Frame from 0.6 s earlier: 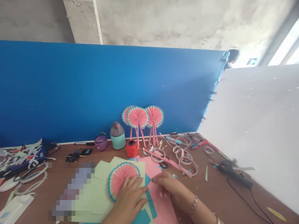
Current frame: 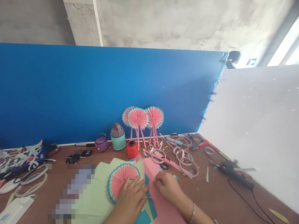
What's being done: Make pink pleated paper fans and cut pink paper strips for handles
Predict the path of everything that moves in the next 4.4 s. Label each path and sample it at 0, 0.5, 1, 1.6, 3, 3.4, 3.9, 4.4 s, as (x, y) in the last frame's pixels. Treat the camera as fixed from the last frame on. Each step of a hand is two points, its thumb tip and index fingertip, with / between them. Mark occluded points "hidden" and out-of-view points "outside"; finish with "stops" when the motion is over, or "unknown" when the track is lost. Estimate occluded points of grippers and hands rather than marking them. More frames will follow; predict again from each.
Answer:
pink paper sheet: (160, 193) (163, 187) (159, 184) (156, 169) (158, 162) stops
left hand: (146, 199)/(153, 186) (144, 194)/(149, 183) (145, 195)/(151, 184) (139, 189)/(140, 174) (148, 205)/(155, 188) (146, 194)/(149, 199) (146, 193)/(147, 199) (144, 189)/(144, 195)
right hand: (160, 181)/(162, 187) (164, 172)/(171, 176) (168, 167)/(170, 176) (173, 157)/(176, 164) (170, 190)/(166, 191) (169, 194)/(164, 195) (174, 195)/(173, 198) (180, 191)/(184, 193)

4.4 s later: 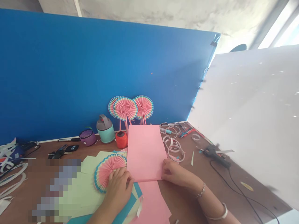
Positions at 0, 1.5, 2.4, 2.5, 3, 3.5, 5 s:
left hand: (133, 178)/(134, 183) (141, 182)/(142, 186) (139, 179)/(140, 183) (138, 179)/(140, 183) (139, 185)/(153, 180) (138, 184)/(150, 181) (142, 191)/(151, 180)
right hand: (168, 175)/(171, 177) (155, 181)/(152, 183) (153, 179)/(158, 181) (153, 179)/(158, 181) (153, 178)/(161, 172) (167, 176)/(169, 179) (160, 178)/(166, 165)

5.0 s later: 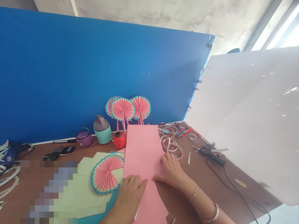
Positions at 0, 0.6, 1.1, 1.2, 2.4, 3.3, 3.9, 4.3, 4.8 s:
left hand: (139, 191)/(149, 180) (138, 193)/(149, 180) (138, 206)/(148, 180) (140, 201)/(148, 180) (129, 179)/(131, 184) (127, 176)/(128, 180) (130, 181)/(136, 185) (122, 181)/(127, 184) (134, 181)/(138, 184)
right hand: (158, 178)/(164, 165) (165, 177)/(170, 164) (169, 176)/(173, 164) (169, 176)/(173, 164) (170, 174)/(174, 164) (170, 175)/(174, 165) (170, 175)/(174, 164) (170, 175)/(174, 164) (168, 169)/(171, 159)

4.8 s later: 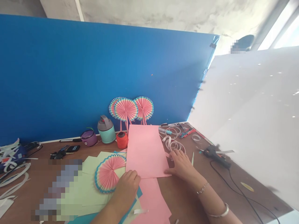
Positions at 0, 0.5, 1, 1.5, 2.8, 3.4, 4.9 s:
left hand: (137, 181)/(141, 184) (138, 180)/(140, 184) (143, 177)/(146, 180) (140, 174)/(142, 178) (139, 181)/(152, 175) (140, 181)/(152, 174) (132, 172)/(132, 176)
right hand: (171, 170)/(174, 160) (156, 175)/(158, 180) (158, 175)/(156, 177) (158, 172)/(160, 176) (161, 173)/(168, 173) (163, 167)/(167, 163) (157, 172)/(161, 163)

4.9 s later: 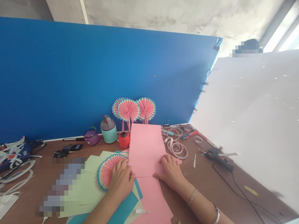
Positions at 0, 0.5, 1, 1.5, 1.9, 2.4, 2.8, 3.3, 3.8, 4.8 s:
left hand: (133, 172)/(134, 177) (128, 172)/(132, 169) (138, 178)/(143, 181) (142, 176)/(143, 181) (139, 176)/(143, 179) (140, 174)/(142, 178) (139, 172)/(141, 177) (139, 173)/(139, 176) (139, 185)/(149, 176) (139, 191)/(151, 175)
right hand: (159, 173)/(163, 164) (159, 172)/(160, 163) (159, 175)/(158, 179) (156, 173)/(157, 176) (157, 173)/(157, 176) (156, 174)/(155, 177) (155, 173)/(156, 175) (154, 174)/(161, 173) (158, 174)/(163, 174) (172, 170)/(180, 168)

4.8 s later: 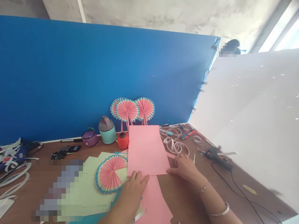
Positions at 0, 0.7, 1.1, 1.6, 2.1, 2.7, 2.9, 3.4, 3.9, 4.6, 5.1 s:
left hand: (138, 192)/(150, 176) (138, 183)/(144, 180) (140, 179)/(144, 182) (141, 174)/(144, 179) (140, 173)/(142, 178) (137, 174)/(140, 175) (137, 173)/(140, 176) (138, 179)/(152, 173) (140, 179)/(150, 174) (132, 185)/(140, 179) (133, 184)/(143, 174)
right hand: (171, 170)/(179, 168) (160, 174)/(160, 177) (160, 174)/(159, 179) (163, 172)/(163, 176) (168, 169)/(169, 175) (168, 170)/(172, 173) (168, 169)/(172, 173) (169, 170)/(167, 167) (166, 177)/(159, 177) (170, 171)/(174, 172) (172, 171)/(178, 167)

